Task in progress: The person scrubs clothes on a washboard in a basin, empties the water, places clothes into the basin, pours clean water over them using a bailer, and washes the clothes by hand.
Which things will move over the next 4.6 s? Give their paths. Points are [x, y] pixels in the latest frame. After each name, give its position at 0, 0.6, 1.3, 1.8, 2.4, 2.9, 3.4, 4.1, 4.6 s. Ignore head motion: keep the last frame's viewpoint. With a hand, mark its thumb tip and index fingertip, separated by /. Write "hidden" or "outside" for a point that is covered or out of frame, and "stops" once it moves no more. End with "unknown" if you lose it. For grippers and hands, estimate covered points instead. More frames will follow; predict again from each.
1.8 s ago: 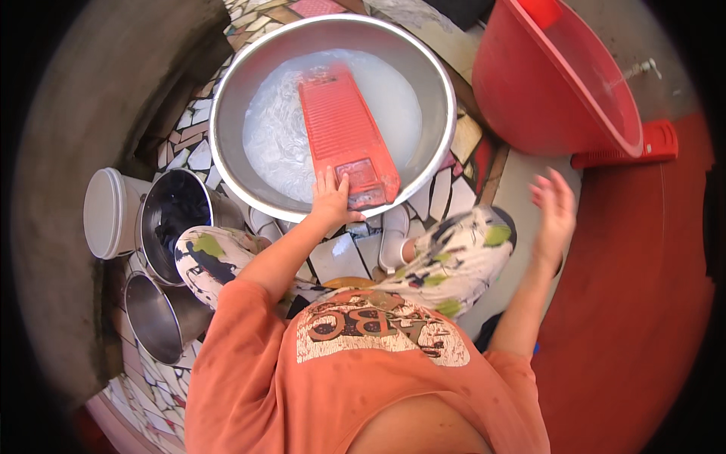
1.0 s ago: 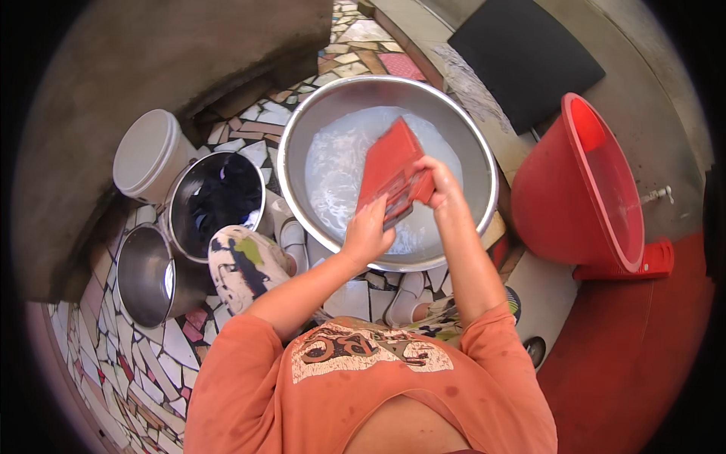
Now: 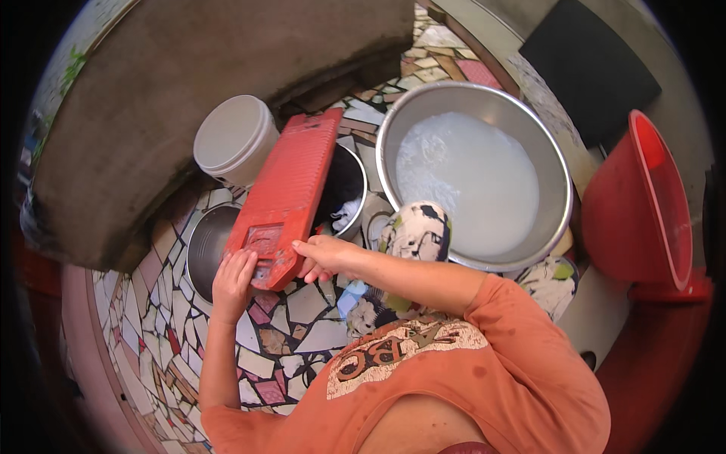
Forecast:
large steel basin: [474, 176] [474, 176] [474, 176] [468, 179] [493, 165] [490, 157] [488, 153] [445, 83] [402, 62]
left hand: [249, 276]/[256, 256] [256, 265]/[268, 229] [412, 182]/[426, 167] [424, 266]/[429, 259] [498, 203]/[500, 197] [484, 137]/[469, 128] [484, 121]/[464, 111] [403, 39]/[382, 55] [350, 41]/[340, 62]
right hand: [292, 248]/[298, 262] [447, 222]/[446, 224] [492, 201]/[491, 193] [446, 275]/[444, 266] [545, 217]/[525, 212] [549, 152]/[540, 146] [550, 140]/[581, 127] [442, 12]/[456, 3] outside

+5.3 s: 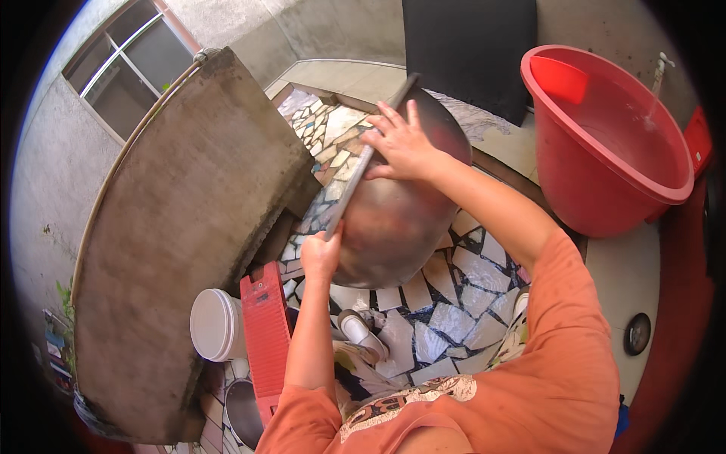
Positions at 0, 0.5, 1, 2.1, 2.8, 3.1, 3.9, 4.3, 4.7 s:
red plastic washboard: [268, 335] [268, 335] [295, 350] [291, 272] [456, 239] [477, 252] [458, 261] stops
large steel basin: [397, 191] [424, 222] [432, 238] stops
steel bucket: [305, 336] [305, 336] [305, 336] [305, 336] [295, 349] [298, 346] [299, 338] [286, 312] [312, 267]
bundle of wet clothes: [307, 343] [307, 343] [307, 343] [307, 343] [311, 340] [315, 337] [317, 339] [305, 319] [336, 279]
left hand: [343, 224]/[333, 240] [365, 318]/[345, 292] [275, 429]/[285, 430] [242, 380]/[256, 352] [299, 391]/[313, 392] [294, 383]/[308, 385] [292, 376]/[293, 379] [251, 337]/[249, 346] [295, 245]/[280, 256]
right hand: [374, 177]/[367, 141] [480, 290]/[477, 285] [380, 264]/[378, 259] [294, 244]/[295, 250] [480, 229]/[478, 230] [498, 249]/[498, 249] [321, 311]/[328, 303] [333, 301]/[336, 299] [366, 294]/[373, 291]

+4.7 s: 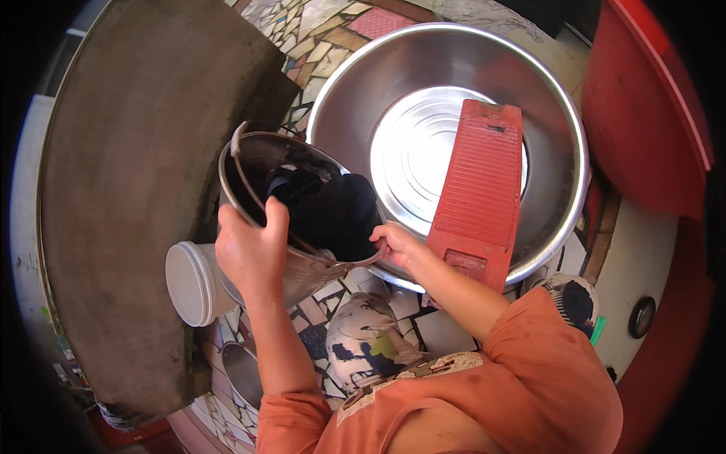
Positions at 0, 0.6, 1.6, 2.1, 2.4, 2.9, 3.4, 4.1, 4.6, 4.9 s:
red plastic washboard: [479, 193] [479, 193] [479, 193] [479, 193] [479, 193] [479, 193] [479, 193] [479, 193] [466, 195] [451, 182]
steel bucket: [297, 210] [326, 129] [276, 76] [249, 111] [237, 229] [277, 259] [282, 259] [281, 267] stops
bundle of wet clothes: [327, 210] [399, 161] [400, 135] [418, 155] stops
left hand: [271, 202]/[250, 221] [388, 135]/[376, 136] [405, 140]/[398, 153] [208, 185]/[197, 212] [208, 296]/[207, 303] [267, 312]/[271, 316] [273, 314]/[281, 316] [414, 217]/[401, 217] [441, 227]/[440, 234] [439, 222]/[444, 231]
right hand: [371, 235]/[379, 232] [362, 218]/[369, 223] [310, 178]/[308, 179] [304, 181]/[303, 178] [303, 228]/[298, 205] [314, 244]/[315, 206] [642, 81]/[655, 50] [587, 133]/[599, 103] [478, 182]/[499, 177] [458, 165]/[472, 152]

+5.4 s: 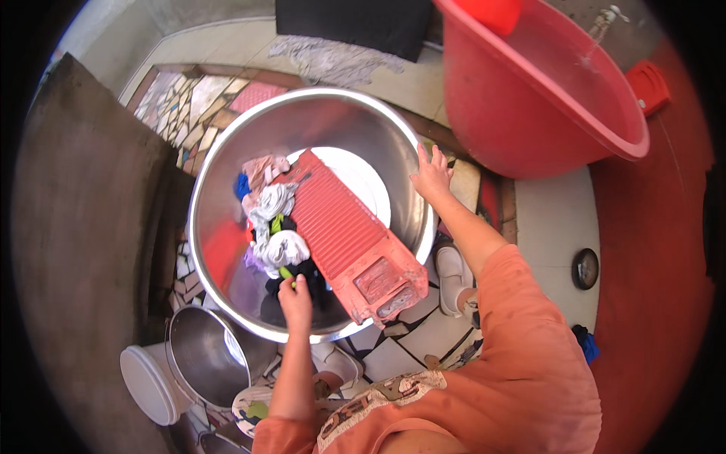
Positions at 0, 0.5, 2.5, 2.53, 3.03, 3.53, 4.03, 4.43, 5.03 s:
red plastic bailer: [490, 14] [490, 14] [517, 74] [515, 79] [510, 104] [526, 102] [521, 14] [319, 69] [233, 72]
left hand: [306, 275]/[299, 276] [320, 287]/[310, 279] [483, 60]/[491, 51] [482, 63]/[490, 56] [480, 79]/[478, 81] [426, 16]/[418, 9] [294, 210]/[299, 218] [286, 251]/[293, 256] [268, 288]/[277, 291]
right hand: [417, 173]/[424, 142] [494, 4]/outside [481, 101]/[490, 97] [487, 101]/[493, 97] [559, 119]/[550, 109] [568, 141]/[563, 144] [585, 65]/[582, 65] [382, 92]/[388, 90] [279, 93]/[279, 70]

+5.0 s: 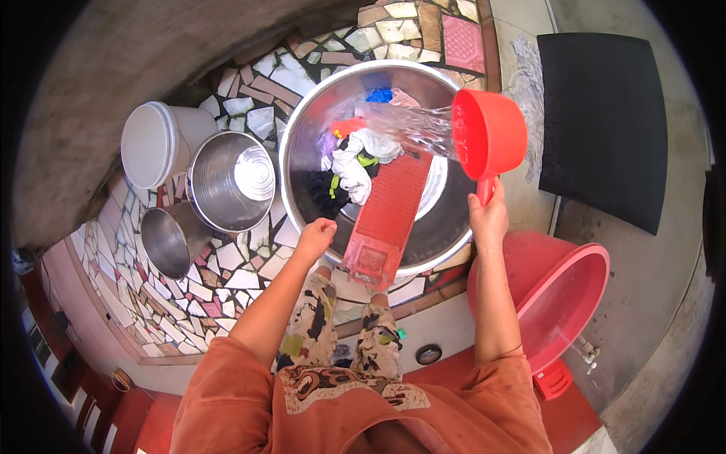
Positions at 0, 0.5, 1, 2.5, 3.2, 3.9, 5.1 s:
red plastic bailer: [488, 135] [595, 303] [519, 326] [473, 179] [617, 260] [521, 304] [510, 215]
left hand: [336, 225]/[336, 226] [354, 235]/[353, 236] [393, 261]/[389, 259] [329, 251]/[327, 249] [345, 257]/[343, 256] [399, 288]/[393, 284] [334, 265]/[332, 262]
right hand: [473, 197]/[495, 177] [555, 318]/[566, 319] [498, 339]/[504, 339] [466, 228]/[467, 222] [568, 291]/[584, 289] [497, 320]/[498, 319] [495, 275]/[496, 264]

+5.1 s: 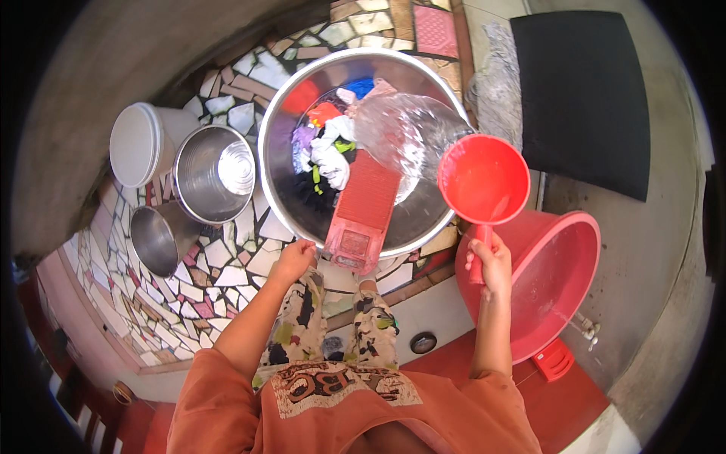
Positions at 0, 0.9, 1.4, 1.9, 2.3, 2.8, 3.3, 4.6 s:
red plastic bailer: [483, 179] [589, 276] [517, 305] [530, 283] [557, 291] [487, 189] [495, 114] [508, 276]
left hand: [314, 248]/[312, 246] [321, 249]/[320, 249] [363, 264]/[360, 264] [371, 271]/[365, 272] [361, 266]/[359, 266] [321, 255]/[320, 254] [307, 256]/[307, 256] [381, 275]/[377, 275]
right hand: [474, 241]/[474, 232] [548, 299]/[556, 296] [501, 315]/[510, 329] [505, 297]/[505, 294] [524, 324]/[523, 315] [467, 248]/[468, 242] [467, 183]/[492, 167] [496, 292]/[495, 295]

